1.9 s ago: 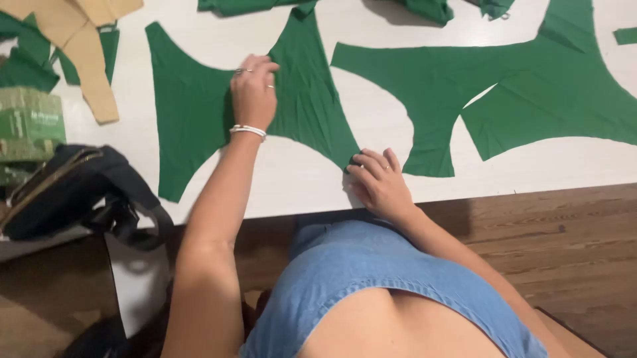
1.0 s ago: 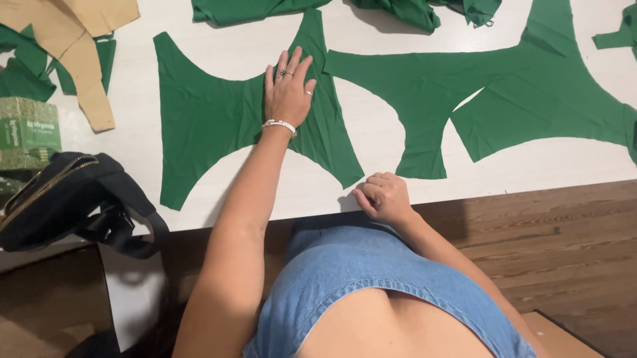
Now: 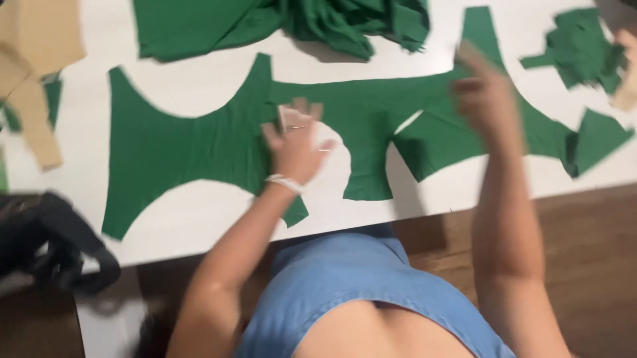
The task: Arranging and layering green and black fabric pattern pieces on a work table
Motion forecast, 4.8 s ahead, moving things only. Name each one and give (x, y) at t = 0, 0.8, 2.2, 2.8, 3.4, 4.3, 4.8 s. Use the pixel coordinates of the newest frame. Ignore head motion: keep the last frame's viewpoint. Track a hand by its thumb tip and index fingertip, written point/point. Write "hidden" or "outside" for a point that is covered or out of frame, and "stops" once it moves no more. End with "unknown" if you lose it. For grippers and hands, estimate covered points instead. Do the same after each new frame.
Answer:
green hourglass-shaped fabric piece: (189, 147) (189, 147) (208, 159) (285, 155) (316, 129) (327, 129) (327, 135)
wide green bikini panel: (468, 124) (494, 94) outside (490, 10) hidden hidden hidden
narrow green thong panel: (366, 114) (381, 110) hidden hidden hidden hidden hidden
large crumpled green fabric: (279, 20) (279, 20) (279, 20) (279, 20) (279, 20) outside outside
left hand: (331, 144)/(316, 104) (458, 124)/(433, 88) (292, 128)/(264, 117) (273, 123)/(257, 101) (326, 57)/(330, 47) outside (372, 81)/(395, 59)
right hand: (467, 111)/(459, 59) (492, 139)/(493, 114) (489, 36)/(502, 7) (363, 229)/(349, 215) (322, 219)/(322, 204) (352, 193)/(351, 183) (348, 202)/(345, 187)

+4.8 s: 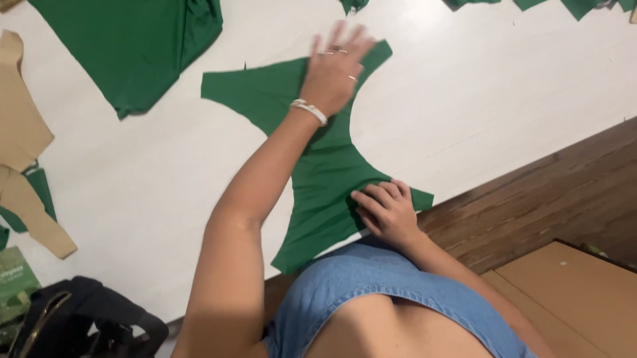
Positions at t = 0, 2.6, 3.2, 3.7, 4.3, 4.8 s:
green hourglass-shaped fabric piece: (320, 154) (281, 129) stops
leaf-shaped green fabric scrap: hidden (574, 29) (481, 79) stops
left hand: (354, 69)/(373, 39) outside outside unknown
right hand: (360, 207)/(353, 193) (614, 56)/(589, 29) (576, 97)/(578, 88) (573, 92)/(575, 82) (588, 85)/(587, 73) (582, 85)/(580, 80)

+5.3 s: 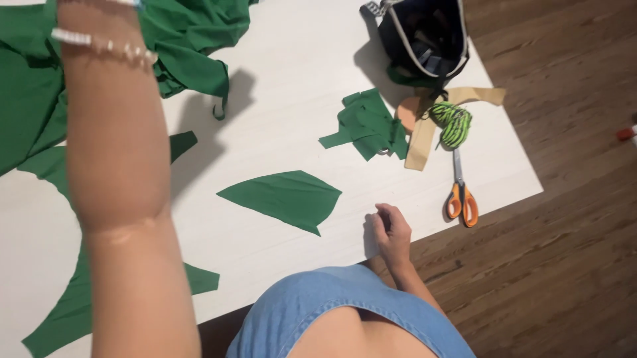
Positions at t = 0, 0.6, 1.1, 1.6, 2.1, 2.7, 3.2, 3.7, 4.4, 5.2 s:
wide green bikini panel: (185, 94) outside outside outside outside stops
large crumpled green fabric: (174, 45) (174, 45) (174, 45) (174, 45) (174, 45) (113, 62) (91, 70) (91, 70) (91, 70) (94, 47)
right hand: (376, 213)/(379, 201) (546, 268)/(538, 192) (352, 264)/(316, 220) (249, 277)/(214, 253) (235, 269)/(245, 242) (252, 273)/(264, 253) (244, 270)/(255, 252) (244, 270)/(256, 253) (243, 269)/(251, 254) (248, 267)/(255, 255)

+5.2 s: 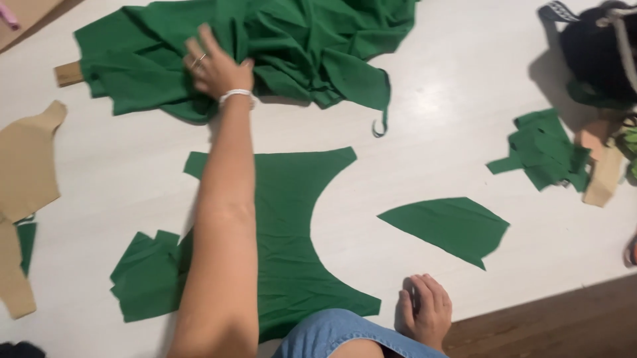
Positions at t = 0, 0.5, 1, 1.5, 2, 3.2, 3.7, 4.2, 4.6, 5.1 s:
wide green bikini panel: (154, 278) (154, 278) (154, 278) (154, 278) (154, 278) (154, 278) (154, 278) (154, 278) (154, 278) (169, 282)
large crumpled green fabric: (259, 52) (283, 37) (333, 50) (355, 35) (359, 0) (341, 33) stops
left hand: (251, 63)/(207, 31) (231, 13)/(226, 10) (309, 31)/(284, 25) (379, 84)/(368, 62) outside unknown
right hand: (406, 292)/(413, 280) (406, 287)/(413, 275) (405, 288)/(412, 276) (403, 288)/(412, 276) (405, 288)/(408, 281) (411, 290)/(411, 286) (446, 299)/(435, 288) (436, 273)/(428, 260) (345, 260)/(340, 240) (239, 237)/(221, 235)

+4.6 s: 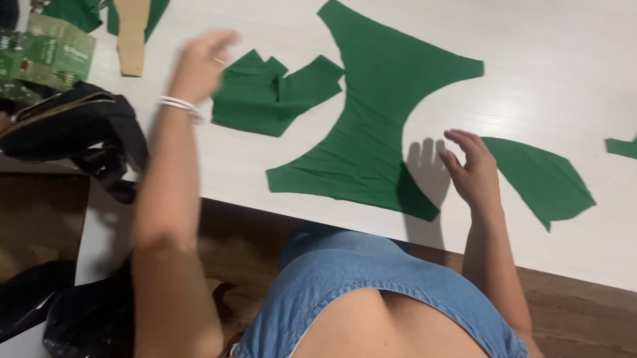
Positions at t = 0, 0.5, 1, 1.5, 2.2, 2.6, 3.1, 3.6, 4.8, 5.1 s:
green hourglass-shaped fabric piece: (376, 119) (376, 119) (376, 119) (376, 119) (376, 119) (376, 119) (382, 112) (402, 101) (403, 85) (403, 85)
wide green bikini panel: (264, 97) (267, 105) (260, 112) (111, 23) (230, 68) stops
narrow green thong panel: hidden hidden hidden (215, 87) (253, 120) (327, 148) (443, 192) (613, 256) (440, 150) (368, 39)
left hand: (221, 52)/(232, 33) (248, 108)/(235, 80) (231, 98)/(224, 91) (52, 64)/(60, 41) (212, 142)/(217, 140) (201, 141)/(213, 137) (392, 89)/(402, 68) (450, 84)/(462, 46) (399, 164)/(405, 157) (344, 70)/(343, 31)
right hand: (442, 149)/(443, 133) (343, 95)/(330, 84) (336, 79)/(333, 75) outside (324, 109)/(329, 100) unknown

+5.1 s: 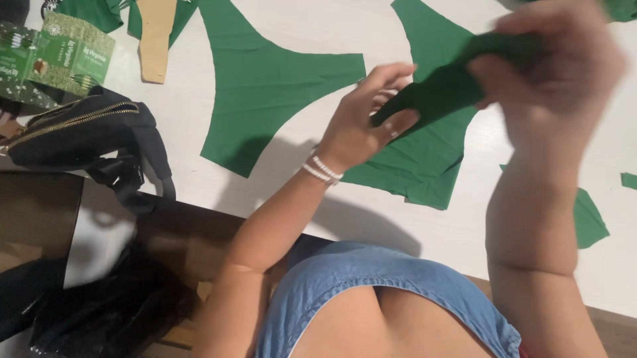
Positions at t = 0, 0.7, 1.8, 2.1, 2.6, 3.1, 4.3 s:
green hourglass-shaped fabric piece: (438, 129) (438, 129) (438, 129) (443, 112) (436, 110) (439, 114) (404, 118)
narrow green thong panel: (448, 87) outside (289, 39) stops
leaf-shaped green fabric scrap: (587, 219) (587, 219) (587, 219) (587, 219) (587, 219) (587, 219) outside
left hand: (418, 115)/(412, 72) outside (328, 135)/(342, 132) (391, 169)/(401, 167) (430, 196)/(428, 182) (499, 217)/(503, 205) outside
right hand: (474, 61)/(508, 28) outside (483, 198)/(476, 183) (432, 206)/(444, 176) (539, 247)/(551, 236) (607, 261)/(615, 254) outside

